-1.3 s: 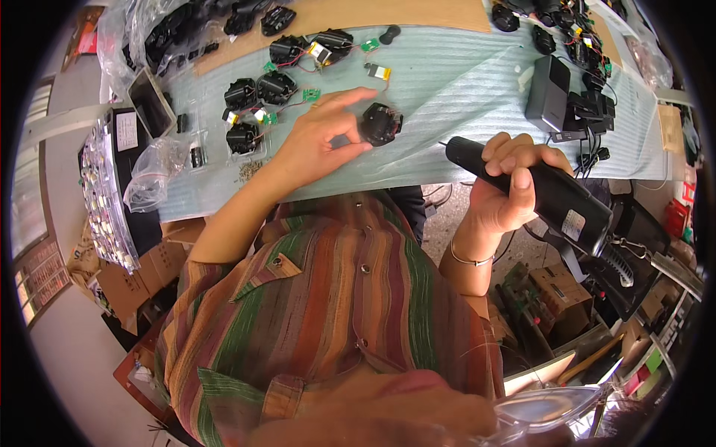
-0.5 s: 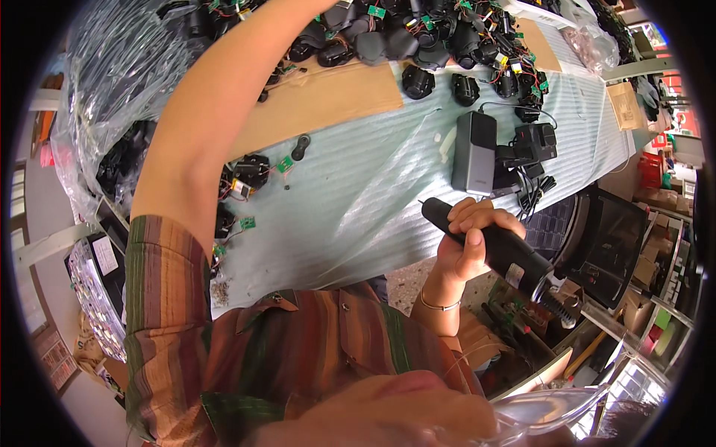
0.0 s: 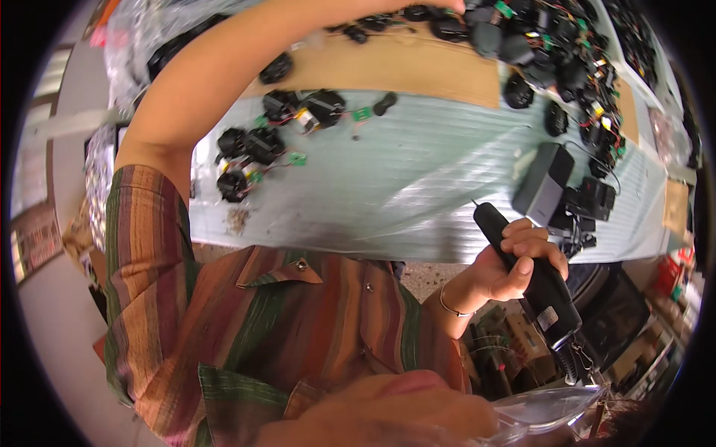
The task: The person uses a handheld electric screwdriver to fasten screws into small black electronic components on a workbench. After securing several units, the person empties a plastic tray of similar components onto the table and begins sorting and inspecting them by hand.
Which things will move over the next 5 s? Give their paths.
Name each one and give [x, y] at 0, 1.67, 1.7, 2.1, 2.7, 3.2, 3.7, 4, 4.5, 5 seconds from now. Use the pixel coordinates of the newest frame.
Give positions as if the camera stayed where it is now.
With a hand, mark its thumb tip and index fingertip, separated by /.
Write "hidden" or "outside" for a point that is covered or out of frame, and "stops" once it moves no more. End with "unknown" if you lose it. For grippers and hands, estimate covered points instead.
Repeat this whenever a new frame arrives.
black electric screwdriver: [530, 274] [412, 302] [414, 302] [409, 301] [408, 297] [423, 296] [478, 310] [513, 308] [445, 298] [376, 255]
black component with wired battery: [324, 107] [324, 107] [324, 107] [324, 107] [324, 107] [324, 107] [324, 107] [381, 168] [339, 214] [337, 214]
left hand: [457, 9]/[450, 3] [336, 181]/[349, 188] [338, 181]/[351, 189] [350, 185]/[369, 187] [353, 184]/[375, 184] [355, 175]/[371, 176] [369, 188]/[386, 184] [396, 185]/[386, 148] [342, 228]/[348, 201] [332, 231]/[342, 212]
right hand: [529, 261]/[559, 250] [440, 335]/[496, 306] [441, 335]/[497, 307] [423, 318]/[477, 294] [417, 316]/[476, 287] [398, 288]/[453, 259] [472, 312]/[522, 284] [522, 309]/[560, 292] [457, 304]/[502, 274] [363, 240]/[398, 194]

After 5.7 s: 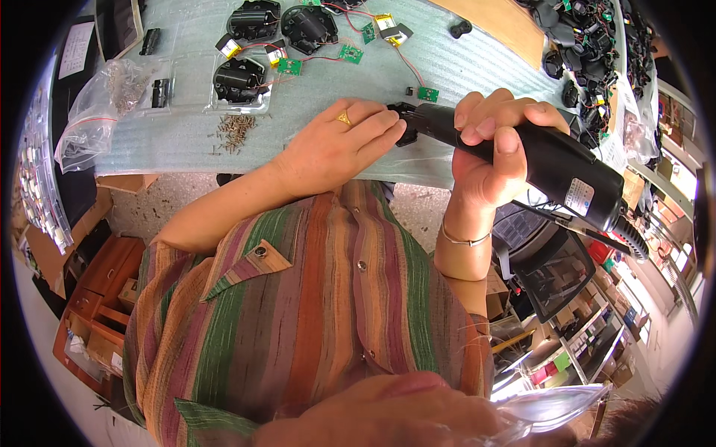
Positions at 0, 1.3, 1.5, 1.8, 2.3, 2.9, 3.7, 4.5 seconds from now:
black electric screwdriver: [522, 156] [426, 172] [372, 157] [370, 152] [404, 203] [501, 235] [496, 244] [501, 192]
left hand: [368, 151]/[402, 125] [329, 187]/[341, 175] [321, 193]/[334, 184] [304, 189]/[302, 179] [305, 152]/[294, 137] [359, 141]/[368, 131] [377, 158]/[379, 146] [384, 137]/[397, 113]
right hand: [507, 130]/[541, 108] [399, 154]/[447, 100] [340, 139]/[386, 87] [335, 131]/[377, 86] [395, 191]/[446, 139] [519, 243]/[572, 204] [493, 252]/[533, 217] [490, 178]/[535, 141]

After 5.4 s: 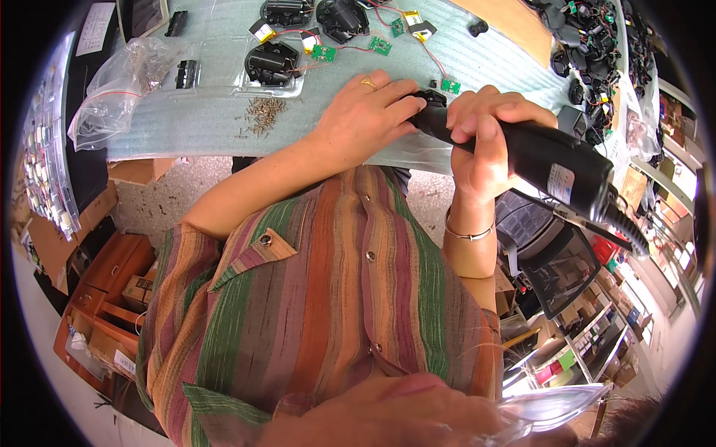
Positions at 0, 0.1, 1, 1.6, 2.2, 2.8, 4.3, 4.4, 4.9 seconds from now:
black electric screwdriver: [517, 154] [519, 153] [590, 192] [578, 192] [521, 233] [387, 120] [477, 142] [478, 142] [485, 148]
black component with wired battery: [342, 19] [342, 19] hidden [338, 21] [403, 103] hidden hidden hidden [402, 100]
right hand: [483, 119]/[513, 108] [480, 118]/[513, 99] [600, 191]/[608, 185] [582, 188]/[605, 169] [553, 279]/[605, 232] [351, 110]/[402, 61] [482, 136]/[531, 96] [481, 135]/[530, 95] [484, 150]/[534, 107]

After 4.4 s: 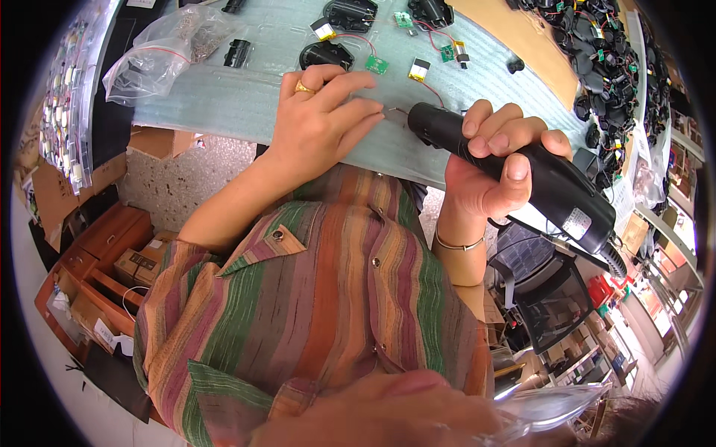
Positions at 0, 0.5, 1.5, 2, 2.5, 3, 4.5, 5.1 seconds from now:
black electric screwdriver: [517, 170] [522, 176] [558, 204] [556, 207] [570, 189] [555, 164] [543, 116] [560, 205]
left hand: [371, 117]/[371, 110] [392, 125]/[386, 121] [419, 129]/[409, 117] [418, 131]/[410, 120] [417, 148]/[410, 150] [416, 163]/[420, 156] [420, 161]/[425, 154] [435, 148]/[439, 137]
right hand: [521, 164]/[564, 135] [521, 177]/[566, 146] [577, 234]/[621, 198] [572, 237]/[621, 204] [576, 187]/[611, 160] [544, 148]/[579, 123] [501, 89]/[523, 75] [572, 219]/[610, 184]

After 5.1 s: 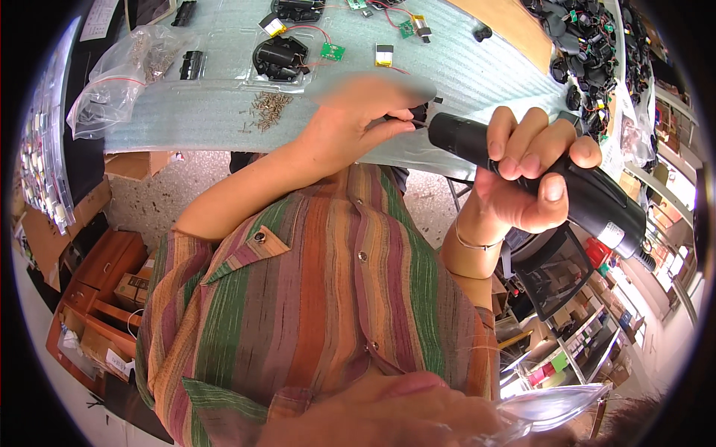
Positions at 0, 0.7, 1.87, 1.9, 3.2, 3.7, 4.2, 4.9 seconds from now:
black electric screwdriver: [541, 177] [531, 170] [484, 160] [485, 163] [568, 188] [537, 204] [511, 175] [377, 119]
black component with wired battery: hidden hidden hidden hidden outside [464, 37] [391, 83] hidden
black component with wired battery: [298, 8] [298, 8] [298, 8] [298, 8] [298, 8] outside [383, 6] [383, 6]
left hand: [405, 128]/[407, 117] [403, 136]/[412, 115] [395, 130]/[405, 108] [396, 130]/[405, 108] outside [451, 40]/[478, 23] [379, 120]/[392, 82] [286, 127]/[280, 102]
right hand: [556, 190]/[595, 150] [523, 176]/[561, 131] [442, 133]/[475, 117] [436, 134]/[471, 117] [570, 183]/[589, 169] [549, 222]/[579, 190] [537, 189]/[574, 143] [349, 112]/[391, 64]

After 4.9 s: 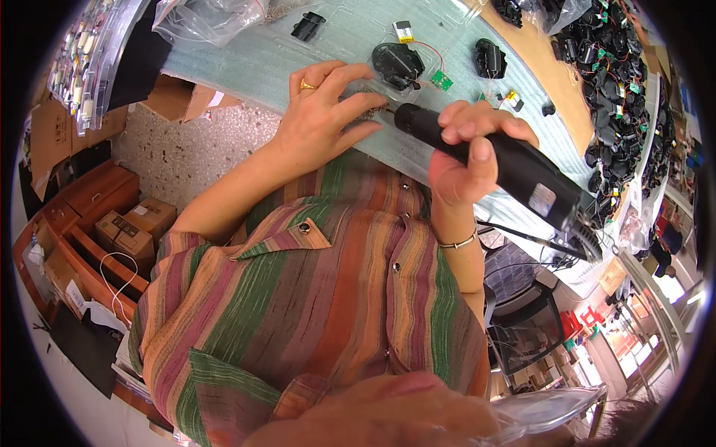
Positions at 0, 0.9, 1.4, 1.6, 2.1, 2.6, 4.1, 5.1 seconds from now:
black electric screwdriver: [497, 160] [512, 163] [522, 165] [524, 164] [534, 175] [574, 222] [575, 222] [591, 223]
left hand: [372, 127]/[380, 103] [372, 109]/[380, 103] [389, 111]/[388, 113] [388, 112]/[389, 113] [397, 110]/[397, 113] [437, 94]/[428, 93] [459, 112]/[454, 118] [474, 175]/[465, 171]
right hand: [481, 145]/[519, 124] [486, 139]/[513, 129] [498, 138]/[524, 129] [499, 138]/[527, 128] [512, 147]/[537, 139] [586, 231]/[613, 214] [585, 237]/[618, 219] [603, 233]/[626, 220]

